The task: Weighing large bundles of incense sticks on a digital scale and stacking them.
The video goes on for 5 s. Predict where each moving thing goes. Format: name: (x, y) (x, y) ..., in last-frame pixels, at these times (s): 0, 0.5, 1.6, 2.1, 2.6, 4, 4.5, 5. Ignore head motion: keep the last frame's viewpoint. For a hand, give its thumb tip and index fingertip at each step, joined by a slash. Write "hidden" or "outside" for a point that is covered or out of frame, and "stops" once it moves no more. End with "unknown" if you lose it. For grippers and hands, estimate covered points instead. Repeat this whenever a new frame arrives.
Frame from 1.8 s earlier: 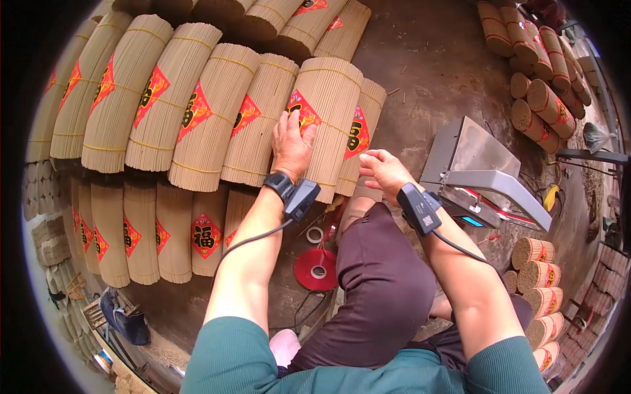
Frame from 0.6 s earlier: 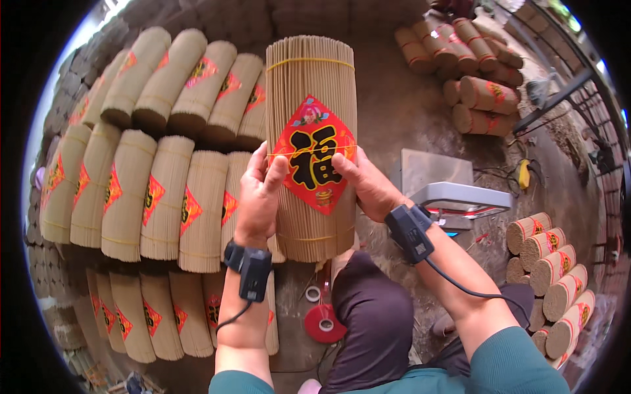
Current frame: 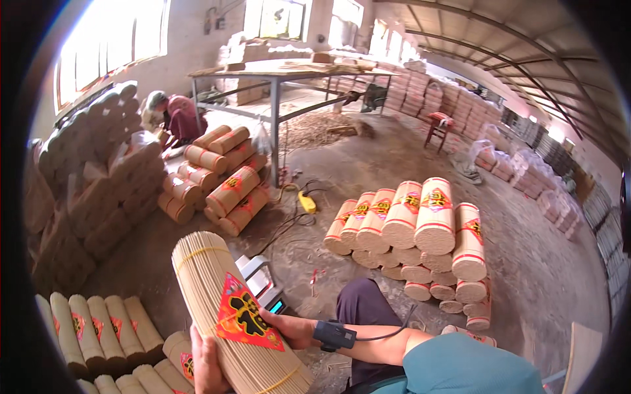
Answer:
incense stick bundle with red label: (237, 317) (310, 310) (324, 331) (322, 329) (322, 331) (324, 336) (323, 335) (327, 331)
left hand: (204, 337)/(209, 318) (300, 308)/(300, 295) (318, 324)/(310, 327) (310, 319)/(304, 325) (311, 321)/(305, 327) (305, 322)/(308, 331) stops
right hand: (259, 310)/(238, 328) (339, 291)/(318, 305) (344, 314)/(339, 329) (337, 306)/(340, 323) (341, 309)/(341, 329) (347, 310)/(341, 327) (341, 310)/(336, 326) (342, 309)/(335, 322)

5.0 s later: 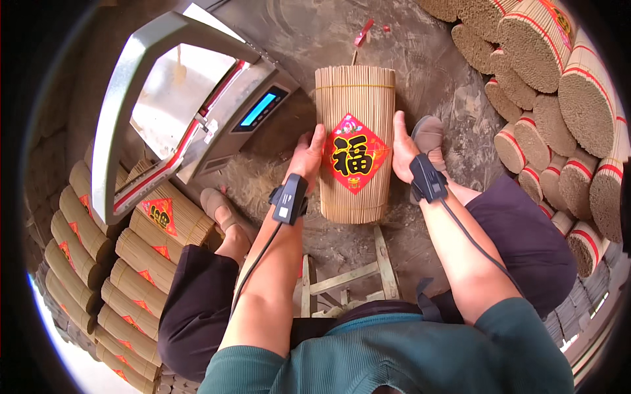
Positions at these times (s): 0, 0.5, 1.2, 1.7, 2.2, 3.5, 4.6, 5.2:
incense stick bundle with red label: (355, 145) (352, 157) (357, 186) (356, 171) (359, 156) outside (301, 244) (256, 208)
left hand: (315, 126)/(320, 134) (350, 185)/(328, 133) (349, 226)/(307, 164) (322, 204)/(284, 148) (324, 216)/(318, 150) unknown
right hand: (394, 114)/(373, 122) (384, 160)/(372, 120) (383, 204)/(354, 164) (372, 146)/(348, 146) (371, 210)/(360, 163) outside (393, 170)/(296, 187) (251, 178)/(245, 159)

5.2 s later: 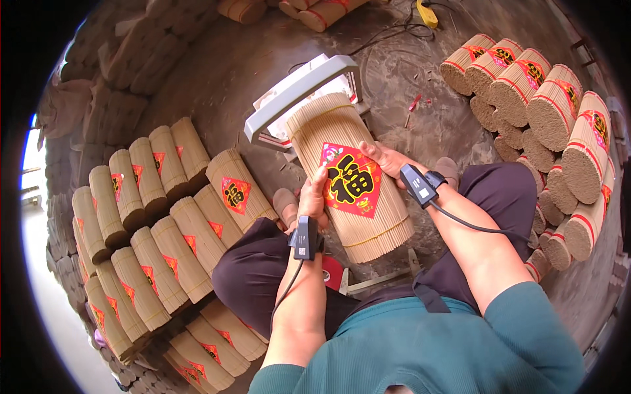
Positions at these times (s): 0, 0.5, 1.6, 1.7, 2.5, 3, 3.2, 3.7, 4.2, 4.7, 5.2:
incense stick bundle with red label: (349, 177) (341, 169) (341, 167) (344, 164) (340, 166) (344, 162) (340, 163) (324, 137) (317, 123) stops
left hand: (325, 168)/(337, 166) (314, 160)/(328, 158) (313, 160)/(331, 157) (321, 165)/(335, 163) (336, 186)/(341, 177) (333, 175)/(340, 176) (329, 177)/(333, 182) (313, 153)/(323, 152) (304, 134)/(316, 133) stops
right hand: (365, 144)/(348, 150) (348, 137)/(343, 140) (357, 161)/(353, 159) (359, 173)/(360, 150) (353, 173)/(363, 149) (356, 174)/(362, 149) (352, 177)/(362, 150) (336, 146)/(346, 122) (324, 132)/(337, 111) (325, 129)/(338, 113) (323, 130)/(342, 111)

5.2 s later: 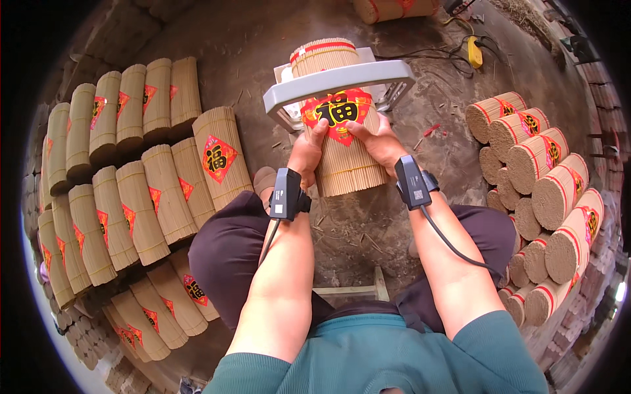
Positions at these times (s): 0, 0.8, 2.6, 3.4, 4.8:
incense stick bundle with red label: (338, 114) (337, 115) (449, 222) (384, 224) (349, 171)
left hand: (325, 119)/(335, 123) (325, 138)/(330, 130) (367, 271)/(375, 208) (183, 254)/(271, 146) (318, 140)/(329, 143)
right hand: (348, 126)/(368, 113) (351, 143)/(375, 123) (531, 229)/(472, 185) (446, 281)/(430, 221) (363, 155)/(356, 138)

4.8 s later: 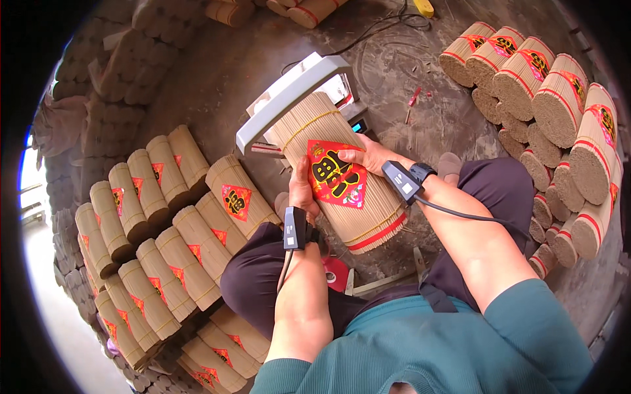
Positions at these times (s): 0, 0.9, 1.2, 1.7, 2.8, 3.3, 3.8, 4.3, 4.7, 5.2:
incense stick bundle with red label: (340, 171) (341, 172) (341, 174) (342, 173) (348, 183) (419, 161) (614, 237) (592, 302) (564, 308) (505, 307)
right hand: (339, 154)/(334, 140) (342, 148)/(340, 144) (337, 152)/(338, 143) (339, 152)/(338, 142) (351, 157)/(340, 162) (482, 148)/(429, 147) (617, 250)/(610, 201) (588, 341)/(599, 311) (563, 343)/(569, 320) (510, 331)/(507, 311)

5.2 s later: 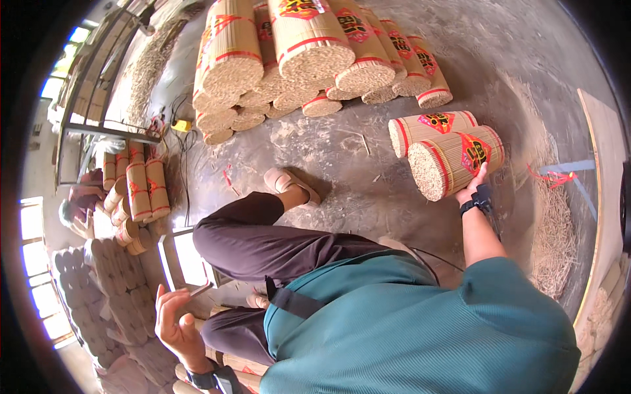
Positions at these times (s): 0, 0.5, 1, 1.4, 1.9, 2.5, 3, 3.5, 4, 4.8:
incense stick bundle with red label: (456, 161) (455, 177) (443, 177) (440, 179) (445, 186) hidden hidden hidden hidden hidden
left hand: (192, 317)/(185, 299) (180, 294)/(170, 285) (190, 294)/(177, 284) (194, 290)/(184, 282) (165, 325)/(171, 325) (260, 360)/(272, 358) (249, 323)/(251, 330) (247, 323)/(249, 332) (246, 323)/(251, 332) (238, 329)/(246, 320)
right hand: (489, 163)/(468, 158) (483, 180)/(464, 177) (469, 178)/(452, 178) (459, 175)/(446, 181) (440, 171)/(445, 164) (136, 235)/(146, 224) (213, 308)/(217, 303) (249, 303)/(253, 295) (251, 315)/(256, 301) (225, 307)/(234, 294)

